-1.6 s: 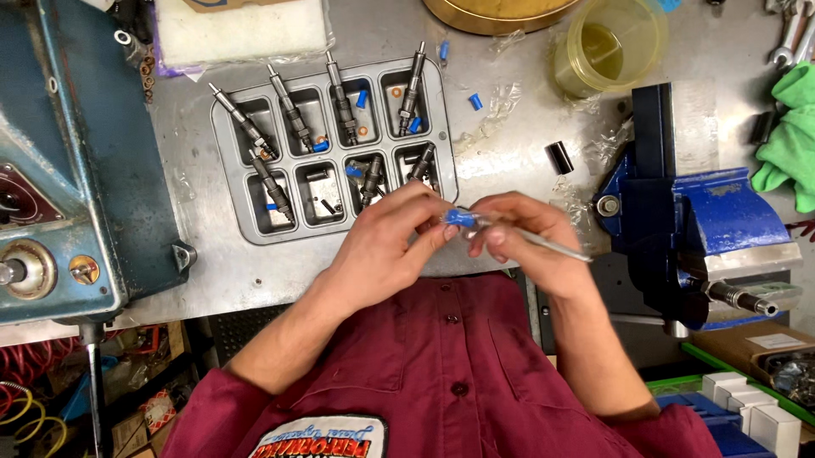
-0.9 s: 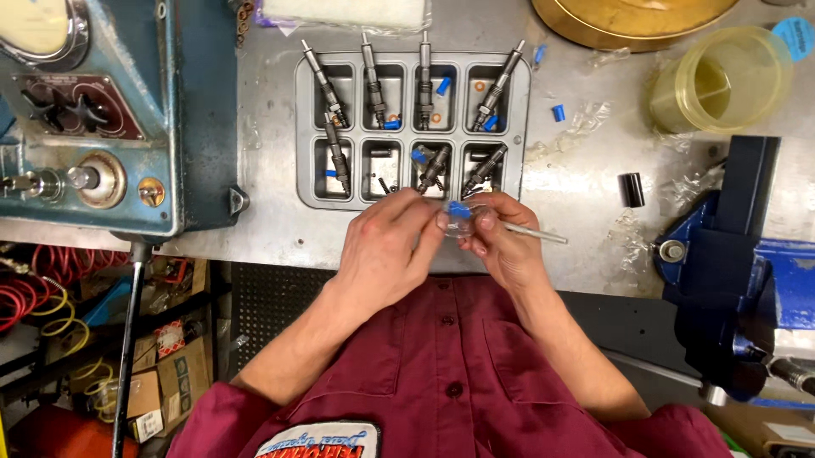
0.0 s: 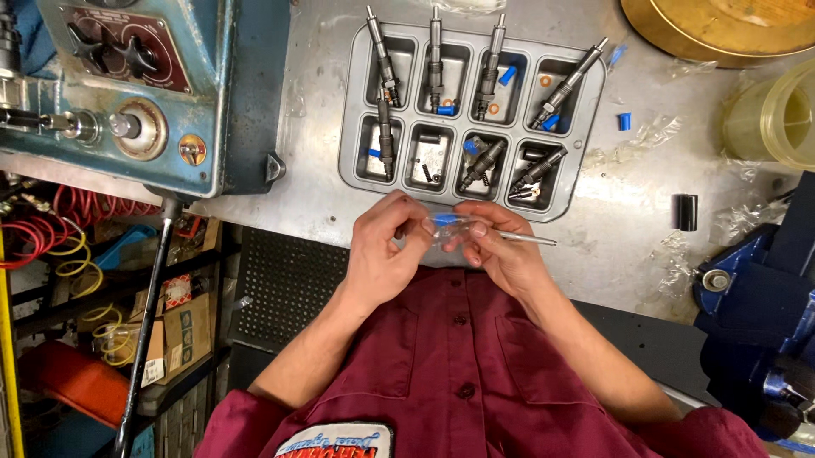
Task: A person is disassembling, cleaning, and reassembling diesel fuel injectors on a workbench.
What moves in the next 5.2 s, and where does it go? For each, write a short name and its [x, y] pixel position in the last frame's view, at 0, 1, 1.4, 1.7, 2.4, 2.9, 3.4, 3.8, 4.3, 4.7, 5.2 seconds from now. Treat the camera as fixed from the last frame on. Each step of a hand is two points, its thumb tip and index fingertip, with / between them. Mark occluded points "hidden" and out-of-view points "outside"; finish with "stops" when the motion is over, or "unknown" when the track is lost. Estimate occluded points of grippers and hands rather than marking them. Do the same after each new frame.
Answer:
silver craft knife: [520, 237] [528, 224] [577, 242] [572, 266] [631, 182] stops
blue plastic nozzle cap: [446, 219] [428, 195] [429, 161] stops
steel injector nozzle: [469, 224] [476, 205] [526, 202] [531, 232] [646, 232] [765, 180] [793, 110] [734, 170] [642, 249] [665, 274] hidden
thin nozzle needle: hidden hidden hidden hidden hidden [775, 204] outside [788, 208] [660, 250] hidden hidden
translucent yellow plastic cup: [777, 121] [777, 121] [777, 121] [777, 121] [777, 121] [777, 121] [801, 120] [764, 178] [682, 259] [710, 275] [717, 273]
left hand: [430, 220]/[428, 230] [435, 202]/[441, 188] [416, 129]/[420, 105] [529, 231]/[536, 224] [638, 237]/[650, 224] [764, 191]/[775, 180] [802, 111]/[787, 106] [739, 181]/[720, 171] [637, 254]/[632, 240] [668, 275]/[650, 262] [627, 251]/[632, 215]
right hand: [471, 228]/[460, 209] [484, 206]/[482, 194] [539, 212]/[539, 200] [531, 237]/[541, 223] [672, 247]/[670, 237] [801, 218]/[790, 218] outside [811, 222]/[802, 223] [649, 277]/[650, 283] [663, 295]/[690, 266] [631, 245]/[633, 243]

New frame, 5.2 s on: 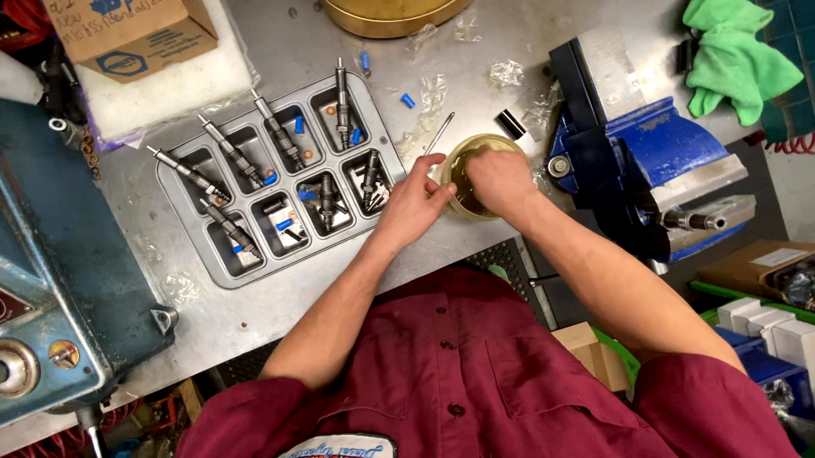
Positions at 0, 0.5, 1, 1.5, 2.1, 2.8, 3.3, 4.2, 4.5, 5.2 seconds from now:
steel injector nozzle: hidden hidden hidden hidden hidden hidden [472, 160] [447, 148] [451, 150] [450, 155]
thin nozzle needle: hidden hidden hidden hidden hidden [426, 182] hidden hidden hidden [482, 146]
left hand: [455, 190]/[444, 161] [453, 186]/[450, 166] [456, 185]/[449, 176] [456, 182]/[448, 175] [458, 184]/[448, 176] [441, 184]/[430, 180] [463, 164]/[468, 148] [449, 161]/[445, 147] [451, 163]/[450, 142] [459, 162]/[460, 142]
right hand: [483, 179]/[483, 177] [489, 168]/[494, 171] [495, 179]/[496, 181] [475, 183]/[472, 180] [474, 179]/[479, 170] [458, 170]/[457, 153] [475, 164]/[469, 143] [478, 168]/[478, 175] [466, 167]/[476, 155] [500, 140]/[501, 136]

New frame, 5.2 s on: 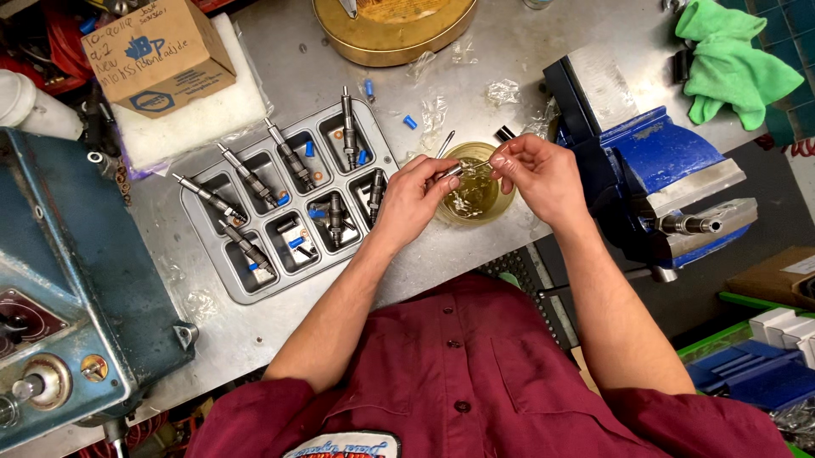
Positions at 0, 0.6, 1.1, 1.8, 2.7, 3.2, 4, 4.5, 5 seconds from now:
steel injector nozzle: [448, 173] [460, 173] [468, 178] [463, 182] [475, 184] [463, 172] [459, 160] [460, 168] [470, 161]
left hand: [456, 179]/[457, 161] [466, 184]/[466, 161] [468, 176]/[467, 189] [464, 179]/[459, 184] [485, 190]/[488, 173] [479, 181]/[479, 161] [458, 169]/[459, 145] [466, 178]/[459, 161] [463, 173]/[463, 156]
right hand: [495, 157]/[496, 154] [483, 164]/[485, 164] [475, 180]/[473, 181] [471, 190]/[471, 181] [500, 185]/[494, 177] [486, 170]/[488, 169] [482, 151]/[484, 150] [481, 161]/[484, 162] [487, 160]/[496, 156]

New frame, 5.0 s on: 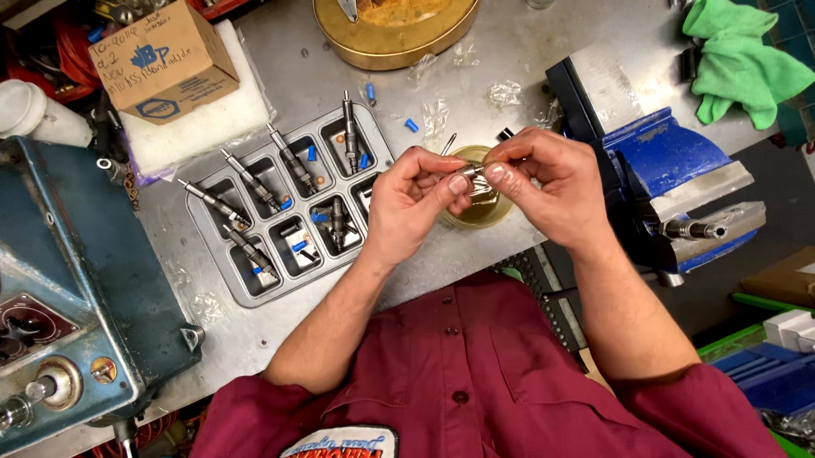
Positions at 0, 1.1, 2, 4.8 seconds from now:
left hand: [463, 182]/[462, 165] [468, 174]/[468, 179] [477, 195]/[468, 171] [298, 250]/[295, 241]
right hand: [486, 169]/[496, 165] [488, 175]/[489, 177] [486, 179]/[493, 188] [617, 138]/[620, 121]

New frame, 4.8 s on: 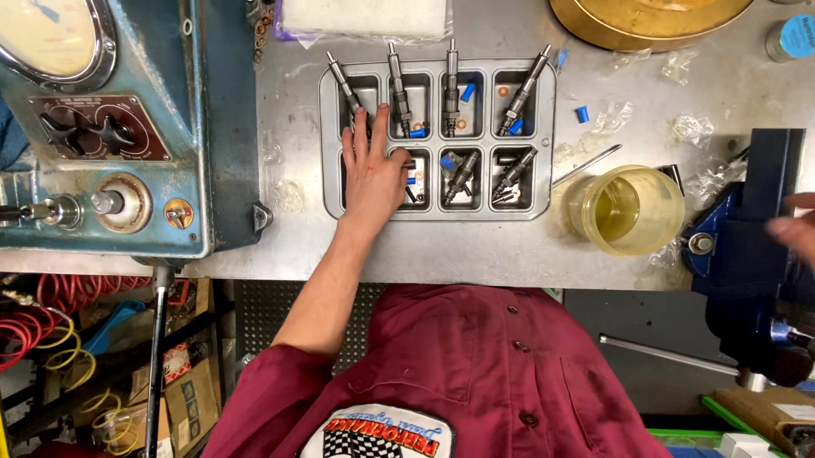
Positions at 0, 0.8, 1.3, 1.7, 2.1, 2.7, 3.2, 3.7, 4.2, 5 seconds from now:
blue plastic nozzle cap: [411, 181] [411, 181] [411, 181] [411, 181] [411, 181] [411, 181] [413, 168] [415, 155] stops
steel injector nozzle: hidden [496, 229] hidden hidden hidden hidden [475, 224] [484, 244] stops
small dark spacer disc: hidden hidden hidden [360, 209] [369, 236] stops
left hand: [402, 173]/[404, 163] [415, 190]/[414, 182] [422, 193]/[425, 179] [360, 217]/[357, 207] [369, 241]/[368, 232] [404, 190]/[397, 184] [397, 149]/[402, 161] [419, 168]/[411, 176] [405, 148]/[401, 165] [411, 211]/[414, 194]
right hand: [765, 216]/[773, 200] [488, 213]/[483, 210] [490, 244]/[484, 241] [442, 228]/[438, 203] [430, 224]/[429, 196] [432, 213]/[430, 201] [453, 219]/[452, 217] [463, 241]/[460, 239] stops

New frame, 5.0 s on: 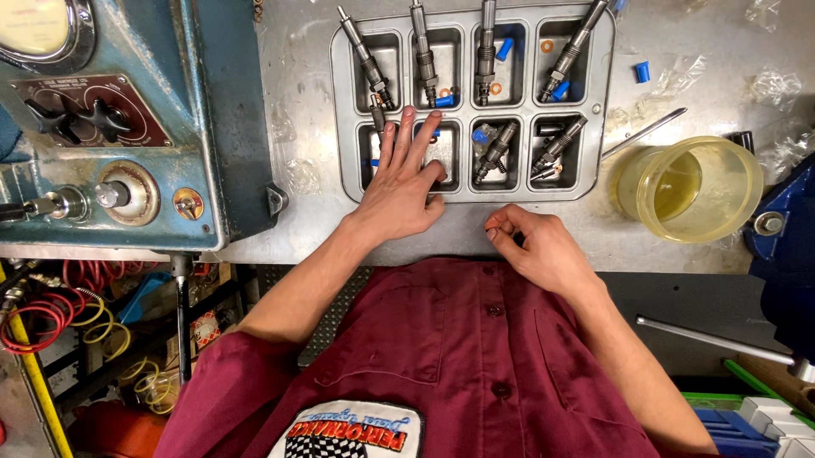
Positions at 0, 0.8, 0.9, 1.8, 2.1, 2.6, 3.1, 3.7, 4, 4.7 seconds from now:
steel injector nozzle: [518, 237] [519, 235] [518, 234] [521, 236] [513, 239] [525, 230] [522, 229] [547, 222] [552, 220] [561, 212]
left hand: [433, 200]/[437, 181] [433, 187]/[423, 185] [434, 180]/[424, 178] [451, 193]/[445, 188] [456, 191]/[452, 190] [480, 218]/[485, 215] [444, 221]/[456, 201] [457, 89]/[444, 99] [459, 111]/[448, 106] [419, 97]/[425, 111]
right hand: [494, 234]/[492, 226] [495, 232]/[493, 223] [493, 227]/[493, 221] [513, 208]/[503, 204] [501, 212]/[495, 208] [490, 221]/[497, 211] [491, 214]/[496, 210] [514, 209]/[519, 205] [521, 208]/[523, 204] [530, 201]/[532, 198]

